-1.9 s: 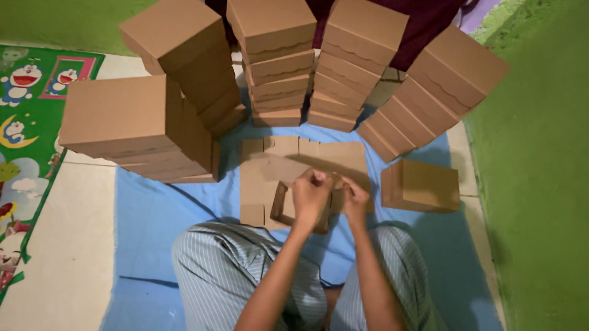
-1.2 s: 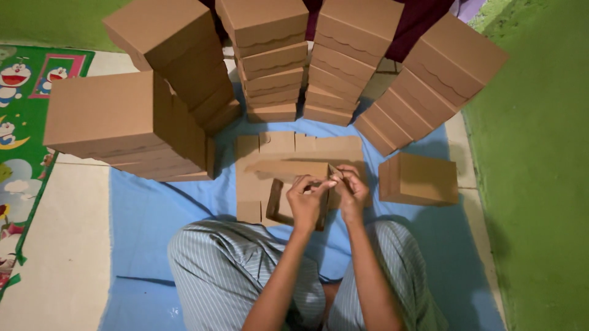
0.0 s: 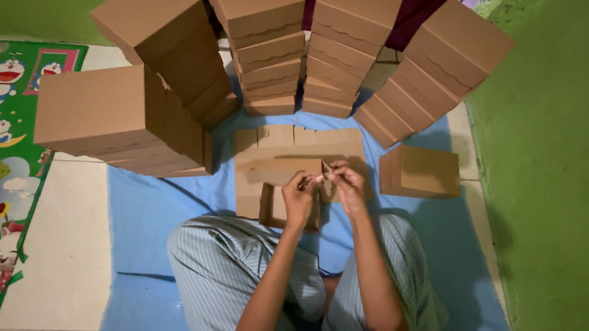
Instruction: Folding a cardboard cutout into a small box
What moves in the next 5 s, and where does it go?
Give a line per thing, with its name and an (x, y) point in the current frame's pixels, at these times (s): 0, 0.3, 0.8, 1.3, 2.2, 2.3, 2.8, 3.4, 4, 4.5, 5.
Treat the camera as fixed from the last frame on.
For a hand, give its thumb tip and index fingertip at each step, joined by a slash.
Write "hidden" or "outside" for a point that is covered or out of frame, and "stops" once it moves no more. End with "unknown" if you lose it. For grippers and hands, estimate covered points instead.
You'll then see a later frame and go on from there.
small brown cardboard box: (288, 188) (287, 190) (299, 187) (304, 188) (316, 187) (316, 187) (317, 188) (316, 187) (319, 187) (291, 176) (285, 192)
left hand: (323, 178)/(319, 176) (322, 178)/(319, 179) (288, 187)/(271, 174) (272, 183)/(270, 174) (283, 183)/(285, 180) (284, 183)/(286, 181) (285, 185)/(288, 184) (290, 191)/(284, 184) (291, 195)/(288, 193) (275, 214)/(251, 195) (265, 214)/(251, 189)
right hand: (329, 175)/(335, 175) (326, 182)/(332, 180) (329, 178)/(338, 171) (327, 173)/(333, 173) (294, 183)/(298, 183) (293, 185)/(298, 185) (295, 188)/(300, 189) (296, 190)/(295, 187) (297, 189)/(295, 185) (292, 195)/(293, 190) (314, 225)/(309, 201)

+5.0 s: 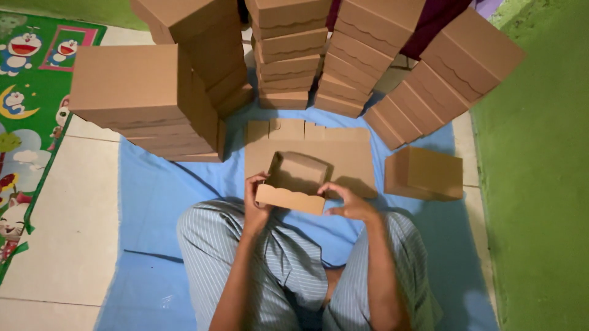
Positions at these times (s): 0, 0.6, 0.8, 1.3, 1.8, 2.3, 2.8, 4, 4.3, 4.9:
small brown cardboard box: (296, 182) (300, 175) (296, 175) (306, 165) (307, 160) (315, 164) (307, 174) stops
left hand: (275, 202)/(264, 177) (286, 171)/(267, 157) (285, 164)/(265, 154) (283, 175)/(269, 156) (297, 176)/(274, 154) (297, 181)/(282, 155) (292, 170)/(277, 156) (286, 170)/(282, 167) (293, 172)/(282, 152) (285, 170)/(281, 157)
right hand: (323, 215)/(319, 193) (314, 164)/(330, 161) (313, 163)/(327, 161) (323, 165)/(340, 157) (319, 174)/(343, 157) (329, 190)/(344, 170) (327, 168)/(335, 169) (324, 171)/(330, 167) (329, 166)/(338, 160) (336, 167)/(340, 162)

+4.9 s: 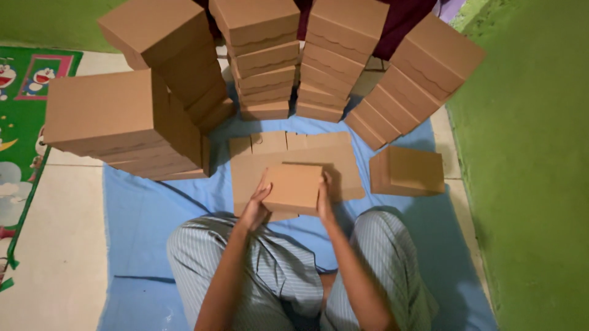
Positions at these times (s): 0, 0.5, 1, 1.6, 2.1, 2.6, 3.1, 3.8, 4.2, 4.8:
small brown cardboard box: (294, 188) (293, 205) (452, 168) (429, 166) (420, 167) stops
flat brown cardboard cutout: (294, 156) (294, 156) (294, 156) (294, 156) (293, 174) (291, 174) (286, 167) (286, 167) (283, 172) (307, 158)
left hand: (270, 183)/(265, 171) (251, 180)/(265, 183) (271, 203)/(245, 184) (270, 204)/(249, 186) (270, 206)/(250, 188) (244, 191)/(240, 183) (235, 181)/(242, 178) (235, 179)/(238, 182) (247, 191)/(251, 186) (281, 208)/(274, 189)
right hand: (321, 176)/(324, 170) (327, 213)/(317, 197) (446, 180)/(435, 186) (420, 175)/(415, 185) (415, 187)/(413, 192) (298, 204)/(306, 182) (267, 213)/(269, 194) (263, 204)/(264, 180) (265, 200)/(267, 191) (315, 176)/(321, 175)

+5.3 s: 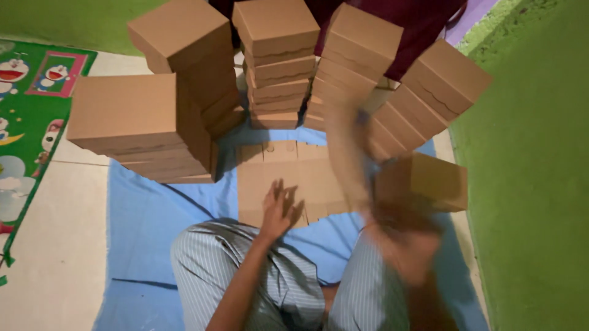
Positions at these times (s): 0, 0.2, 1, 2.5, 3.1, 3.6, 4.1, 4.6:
flat brown cardboard cutout: (350, 156) (285, 223) (305, 181) (294, 171) (292, 167) stops
left hand: (295, 210)/(291, 191) (292, 216)/(290, 201) (260, 194)/(260, 183) (326, 225)/(324, 219) (319, 206)/(312, 206) (313, 205)/(306, 201) stops
right hand: (367, 218)/(381, 209) (322, 288)/(312, 280) (351, 177)/(357, 169) (333, 209)/(333, 207) (322, 206)/(324, 206) (319, 206)/(326, 207) (317, 206)/(324, 206) (315, 207)/(320, 208)

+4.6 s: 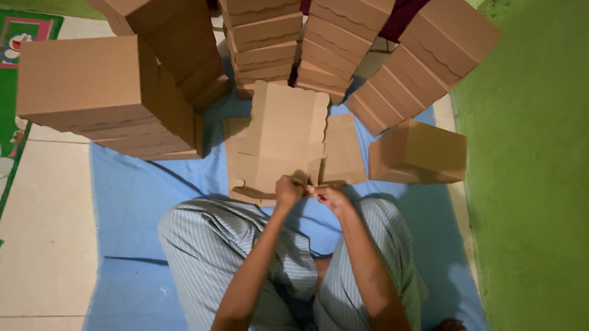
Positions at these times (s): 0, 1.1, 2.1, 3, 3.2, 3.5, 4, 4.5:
left hand: (301, 187)/(303, 184) (307, 190)/(307, 185) (309, 185)/(304, 189) (307, 186)/(305, 187) (306, 186)/(306, 186) (311, 191)/(308, 187) (317, 191)/(312, 188) (317, 196)/(308, 190)
right hand: (308, 189)/(312, 190) (313, 190)/(314, 188) (318, 195)/(320, 190) (311, 191)/(315, 190) (314, 190)/(316, 190) (312, 195)/(313, 192) stops

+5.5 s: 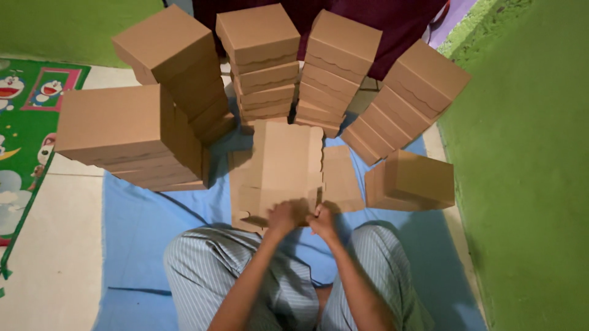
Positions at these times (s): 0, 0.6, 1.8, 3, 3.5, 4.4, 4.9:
left hand: (297, 209)/(294, 212) (250, 216)/(250, 215) (265, 215)/(259, 212) (269, 213)/(264, 207) (268, 215)/(263, 210) (269, 212)/(265, 214) (269, 213)/(266, 215)
right hand: (310, 217)/(314, 216) (319, 210)/(324, 211) (279, 214)/(275, 215) (276, 214)/(281, 207) (278, 216)/(278, 208) stops

